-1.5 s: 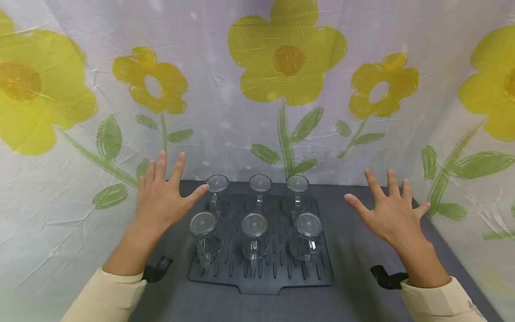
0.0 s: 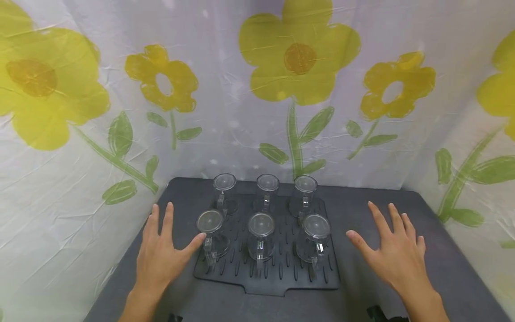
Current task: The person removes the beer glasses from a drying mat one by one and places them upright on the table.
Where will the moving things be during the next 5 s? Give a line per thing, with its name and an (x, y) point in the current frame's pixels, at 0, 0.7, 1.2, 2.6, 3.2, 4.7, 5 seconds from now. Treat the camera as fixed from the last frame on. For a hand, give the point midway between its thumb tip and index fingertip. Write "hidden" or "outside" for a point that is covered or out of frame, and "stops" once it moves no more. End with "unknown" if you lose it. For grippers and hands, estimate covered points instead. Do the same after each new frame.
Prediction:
clear beer glass with handle: (313, 239) (313, 239) (313, 239) (313, 239) (313, 238) (331, 229) (332, 227)
left hand: (182, 218) (182, 235) (189, 248) (201, 263) (202, 263) (196, 238) (220, 230)
right hand: (355, 216) (349, 225) (344, 232) (320, 248) (312, 251) (323, 250) (321, 250)

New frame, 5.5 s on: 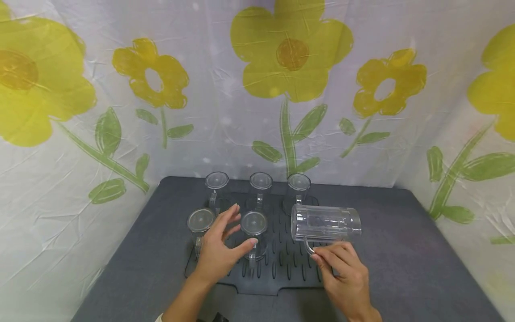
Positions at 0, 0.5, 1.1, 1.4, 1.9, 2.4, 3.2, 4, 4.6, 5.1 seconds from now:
clear beer glass with handle: (326, 224) (319, 223) (314, 226) (311, 227) (309, 223) (309, 220) (309, 222) (347, 193) (357, 186) (351, 190)
left hand: (242, 221) (276, 218) (284, 222) (282, 222) (280, 221) (282, 226) (291, 231) (273, 213) (247, 211) (223, 218)
right hand: (308, 254) (302, 258) (298, 261) (312, 255) (320, 253) (326, 243) (310, 245) (343, 218) (354, 203) (349, 205)

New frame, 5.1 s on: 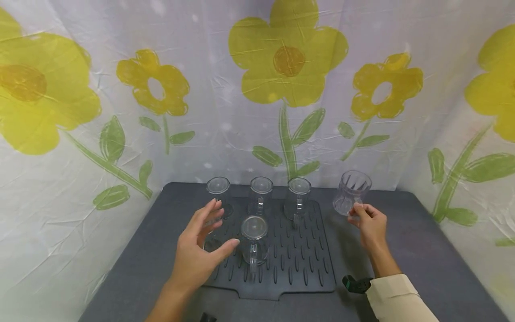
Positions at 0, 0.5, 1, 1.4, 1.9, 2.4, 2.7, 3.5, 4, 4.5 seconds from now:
clear beer glass with handle: (351, 193) (347, 199) (346, 201) stops
left hand: (222, 221) (170, 233) (172, 249) (181, 257) (194, 264) stops
right hand: (349, 207) (346, 211) (345, 214) (345, 215) (344, 216) (344, 215) (352, 211) (376, 199) (360, 222) (308, 234)

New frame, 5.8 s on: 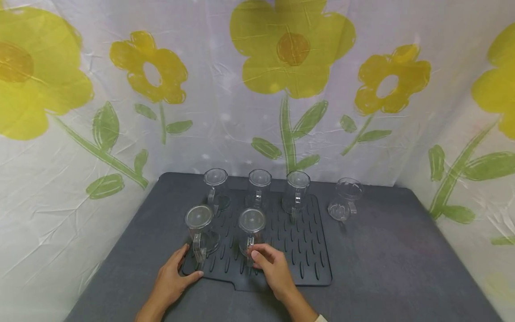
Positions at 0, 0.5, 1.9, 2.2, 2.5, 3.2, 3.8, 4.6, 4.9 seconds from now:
clear beer glass with handle: (252, 233) (253, 232) (298, 220) (303, 216) (304, 218) (311, 220) (311, 222) (304, 227) (301, 225)
left hand: (191, 256) (191, 257) (191, 258) (192, 258) (191, 258) (184, 242) (223, 226) (269, 222) (266, 221)
right hand: (246, 249) (241, 255) (293, 250) (300, 249) (304, 249) (300, 258) (294, 266) (290, 269) (319, 253)

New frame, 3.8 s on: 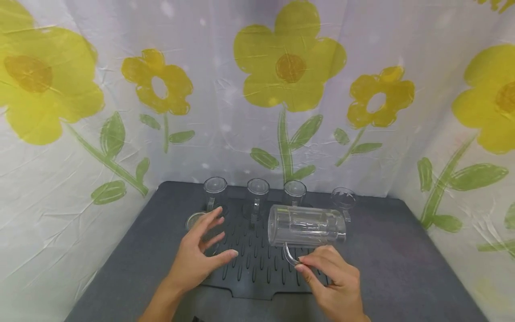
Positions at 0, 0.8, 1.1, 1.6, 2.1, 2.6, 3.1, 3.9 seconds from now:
clear beer glass with handle: (307, 226) (300, 231) (298, 229) (297, 227) (297, 224) (294, 223) (293, 222) hidden
left hand: (224, 229) (267, 226) (265, 225) (264, 226) (268, 234) (272, 237) (273, 235) unknown
right hand: (291, 264) (287, 267) (313, 253) (308, 256) (314, 245) (299, 246) (291, 249) unknown

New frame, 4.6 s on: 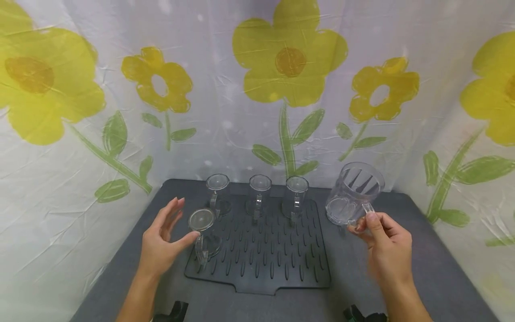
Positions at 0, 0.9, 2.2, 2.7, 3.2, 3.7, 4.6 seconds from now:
clear beer glass with handle: (353, 194) (386, 182) (379, 201) (379, 207) stops
left hand: (183, 217) (185, 252) unknown
right hand: (360, 219) (391, 201) (385, 213) (384, 217) (385, 216) (404, 208) (386, 220)

